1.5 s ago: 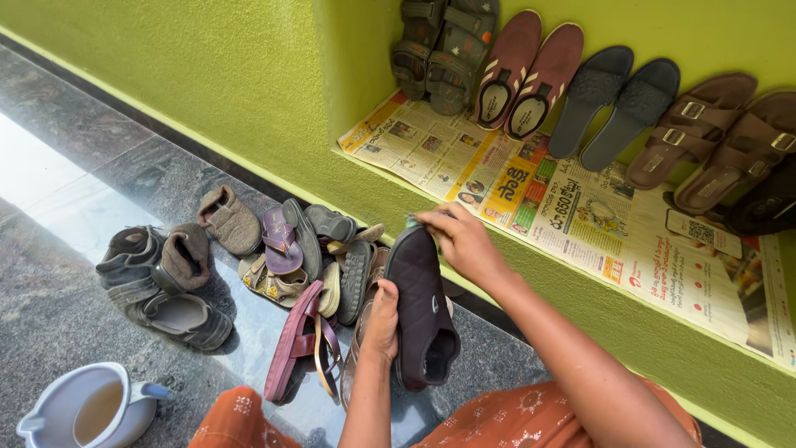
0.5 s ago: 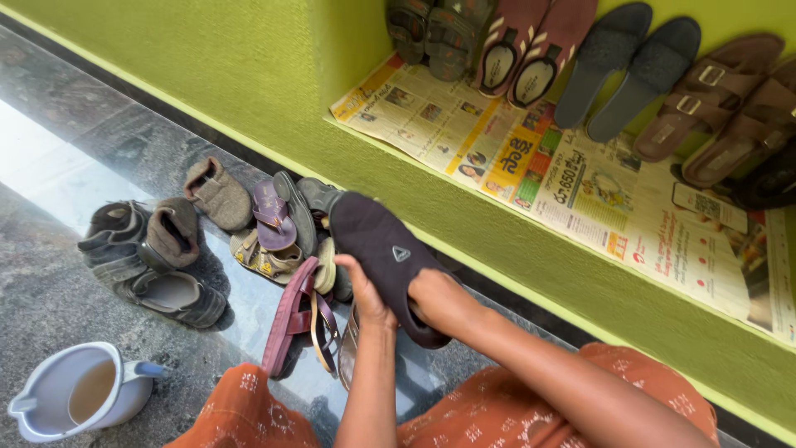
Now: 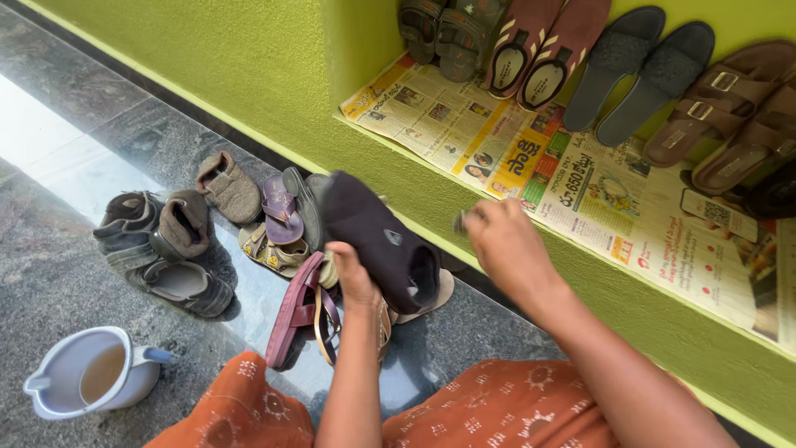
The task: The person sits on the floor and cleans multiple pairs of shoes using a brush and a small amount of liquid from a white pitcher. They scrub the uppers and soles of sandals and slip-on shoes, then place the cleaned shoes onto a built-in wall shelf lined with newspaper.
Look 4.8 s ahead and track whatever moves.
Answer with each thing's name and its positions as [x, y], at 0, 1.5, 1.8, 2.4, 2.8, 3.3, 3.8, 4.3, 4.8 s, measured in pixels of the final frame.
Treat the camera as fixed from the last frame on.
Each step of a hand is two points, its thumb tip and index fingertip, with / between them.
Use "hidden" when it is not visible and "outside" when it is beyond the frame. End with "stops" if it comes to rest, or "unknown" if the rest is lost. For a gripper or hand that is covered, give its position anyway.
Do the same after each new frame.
dark slip-on shoe: [378, 245] outside outside outside outside outside outside outside outside
dark slip-on shoe: [774, 194] [774, 194] outside outside outside outside outside outside outside
dark patterned scrubbing cloth: [461, 223] hidden hidden hidden hidden hidden hidden hidden [431, 290]
left hand: [331, 242]/[353, 217] outside outside [787, 181]/outside [775, 176]/outside [754, 182]/outside [749, 201]/[770, 200] [686, 203]/[716, 207] [447, 219]/[445, 199]
right hand: [472, 243]/[462, 232] outside outside outside outside outside outside [769, 223]/outside [490, 158]/[480, 136]

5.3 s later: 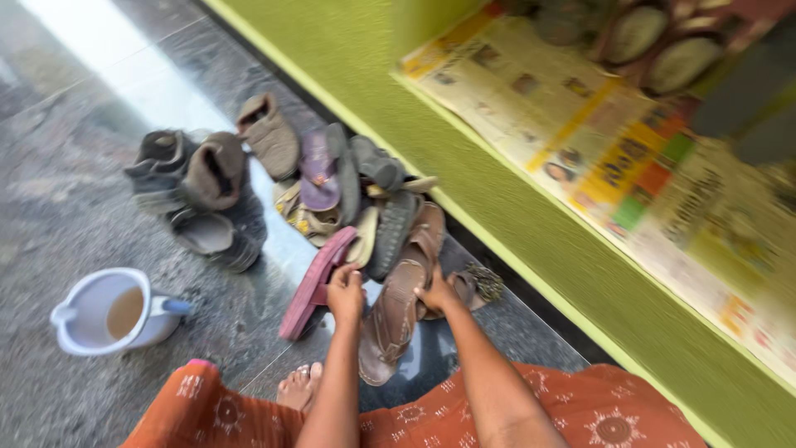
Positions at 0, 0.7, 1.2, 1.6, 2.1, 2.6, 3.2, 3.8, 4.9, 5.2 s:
dark patterned scrubbing cloth: [483, 283] [472, 258] [439, 197] [357, 197] [405, 201] [467, 168] [408, 218] [356, 316] [433, 247] [434, 224]
pink two-strap slide sandal: [317, 283] [306, 260] [301, 233] [377, 315] [395, 316] [423, 324] [412, 318] [321, 242] [321, 246] [328, 252]
left hand: [356, 268]/[356, 262] [320, 271]/[292, 256] [303, 233]/[302, 231] [384, 260]/[371, 232] [393, 267]/[380, 233] [404, 279]/[388, 240] [396, 270]/[378, 233] [306, 248]/[306, 228] [305, 244]/[352, 220] [322, 248]/[365, 223]
right hand: [412, 287]/[439, 254] [456, 273]/[470, 252] [437, 185]/[443, 181] [377, 206]/[369, 192] [425, 204]/[421, 190] [459, 171]/[459, 152] [421, 228]/[416, 212] [387, 320]/[367, 292] [444, 252]/[436, 229] [402, 284]/[407, 263]

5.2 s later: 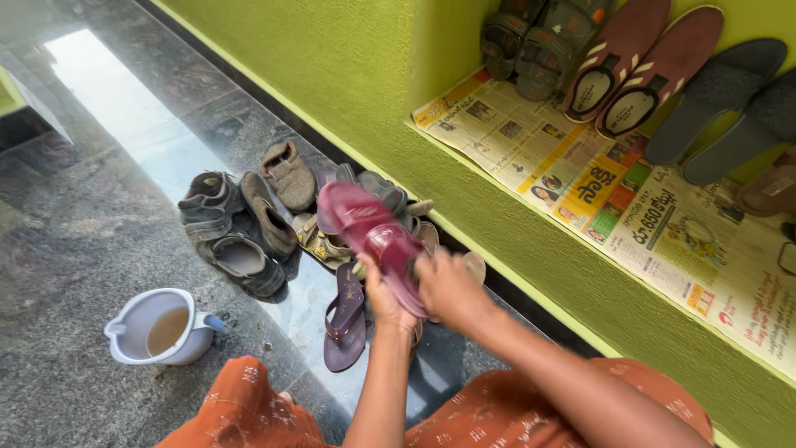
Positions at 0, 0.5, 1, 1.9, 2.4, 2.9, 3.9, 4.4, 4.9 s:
dark patterned scrubbing cloth: [457, 226] [455, 201] [481, 225] [413, 277] [501, 184] [468, 137] [421, 140] hidden hidden
pink two-strap slide sandal: [376, 246] [427, 256] [387, 226] [387, 217] [479, 116] [479, 76] [463, 98] stops
left hand: [360, 255]/[394, 237] [393, 257]/[428, 255] [365, 254]/[376, 237] [385, 259]/[368, 247] [457, 141]/[436, 121] [469, 110]/[435, 97] [383, 209]/[378, 202] [370, 293]/[359, 276] [330, 244]/[331, 231]
right hand: [427, 284]/[430, 268] [452, 209]/[457, 208] [463, 225]/[474, 215] [420, 280]/[424, 279] [514, 149]/[494, 167] [477, 115]/[472, 127] [418, 112]/[419, 129] [371, 275]/[372, 256] [340, 301]/[327, 282]

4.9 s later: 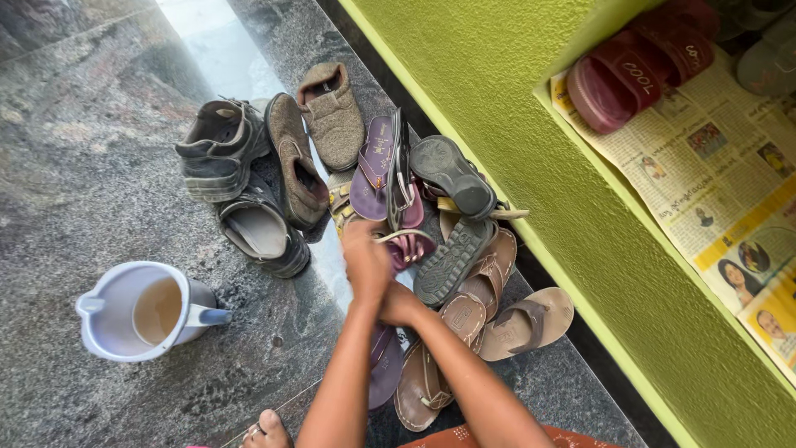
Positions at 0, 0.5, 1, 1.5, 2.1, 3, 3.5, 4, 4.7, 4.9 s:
dark patterned scrubbing cloth: hidden hidden [404, 238] [501, 294] [545, 404] [605, 323] [649, 271] [703, 273] [682, 295] [595, 317]
pink two-strap slide sandal: [410, 205] [410, 205] [388, 163] [417, 328] hidden hidden hidden hidden hidden hidden
purple flip-flop: [374, 168] [345, 170] [337, 156] hidden hidden hidden hidden hidden hidden hidden
black and cream patterned flip-flop: [398, 168] [370, 153] [365, 160] [358, 178] stops
purple strappy sandal with cream sole: [400, 248] [357, 267] stops
left hand: [374, 244]/[377, 227] [384, 219]/[382, 203] [371, 223]/[372, 198] [385, 228]/[426, 214] [406, 322]/[489, 277] [465, 345]/[532, 329] [515, 363]/[549, 340] [546, 384]/[547, 330] [521, 378]/[552, 354] [521, 369]/[547, 344]
right hand: [371, 307]/[358, 278] [411, 246]/[412, 245] [396, 215]/[392, 223] [460, 273]/[459, 281] [543, 445]/[523, 399] [599, 342]/[579, 311] [641, 289]/[637, 264] [693, 307]/[700, 294] [646, 320]/[655, 314] [619, 334]/[621, 321]

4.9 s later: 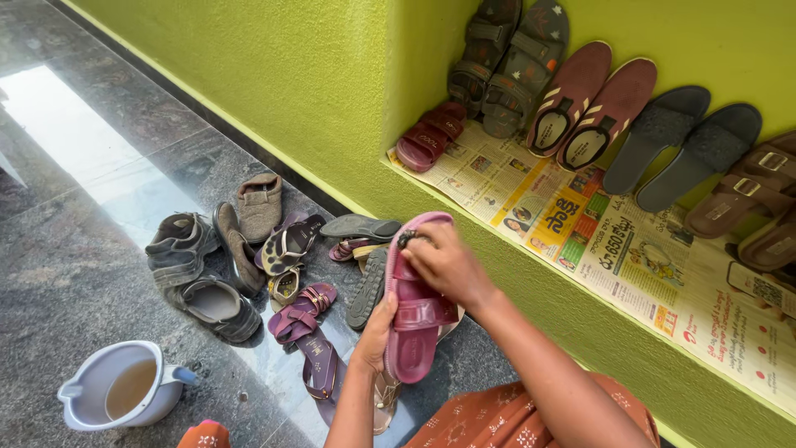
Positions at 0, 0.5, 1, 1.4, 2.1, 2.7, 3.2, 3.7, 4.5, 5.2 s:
dark patterned scrubbing cloth: [408, 239] [430, 229] [425, 229] [451, 218] [408, 226] [409, 308] [473, 222] [487, 210] [499, 197] [459, 207]
pink two-strap slide sandal: [418, 299] [411, 293] [412, 299] [417, 295] [419, 306] [328, 263] [383, 236] [421, 282] [443, 278] [410, 278]
left hand: [392, 293]/[414, 283] [386, 291]/[410, 282] [393, 291]/[414, 289] [391, 291]/[414, 285] [404, 294]/[419, 283] [293, 291]/[316, 266] [379, 273]/[373, 263] [385, 300]/[374, 293] [418, 306]/[426, 299] [403, 311]/[422, 318]
right hand: [420, 243]/[422, 238] [425, 248]/[431, 242] [427, 246]/[425, 235] [448, 231]/[448, 220] [419, 237]/[417, 225] [405, 284]/[404, 301] [457, 224]/[469, 208] [479, 202]/[480, 203] [509, 185]/[508, 188] [456, 207]/[454, 211]

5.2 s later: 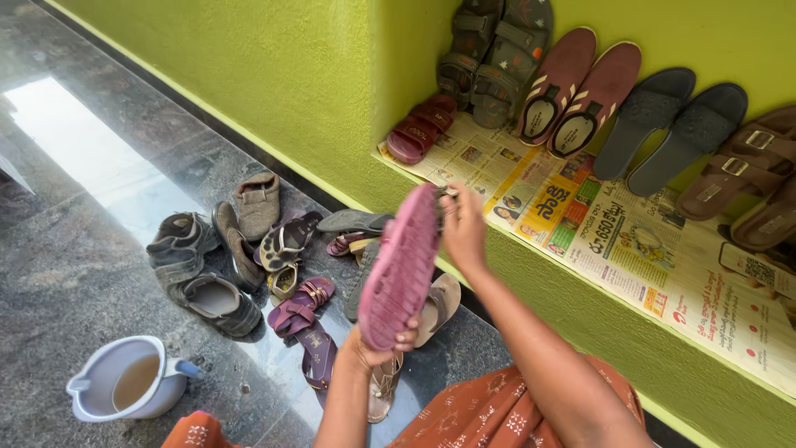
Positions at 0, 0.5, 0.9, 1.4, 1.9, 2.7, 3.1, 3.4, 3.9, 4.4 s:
dark patterned scrubbing cloth: [445, 197] [373, 304] [401, 246] [413, 296] [427, 296] [427, 296] [421, 291] [383, 256] [314, 252] [311, 217]
pink two-strap slide sandal: [399, 268] [384, 252] [380, 264] [346, 253] [471, 154] [449, 150] [445, 143] stops
purple flip-flop: hidden hidden hidden hidden hidden hidden [283, 211] [283, 211] [278, 230] [276, 234]
black and cream patterned flip-flop: [289, 240] [289, 240] [289, 240] [289, 240] [289, 240] [289, 240] [289, 240] [289, 240] [296, 224] [295, 228]
small beige and yellow sandal: [282, 280] [282, 280] [282, 280] [282, 280] [282, 280] [282, 280] [282, 280] [282, 280] [282, 280] [287, 265]
left hand: [393, 299]/[412, 306] [379, 288]/[392, 289] [385, 293]/[399, 290] [349, 275]/[350, 272] [451, 177]/[440, 155] [424, 189]/[414, 167] [344, 281]/[335, 277] [325, 282]/[321, 278] [292, 258]/[274, 257] [280, 270]/[277, 271]
right hand: [441, 197]/[440, 201] [369, 298]/[369, 298] [401, 247]/[407, 244] [402, 267]/[403, 251] [475, 164]/[474, 165] [449, 174]/[453, 169] [402, 329]/[405, 293] [400, 265]/[400, 258] [342, 267]/[339, 253] [350, 234]/[342, 222]

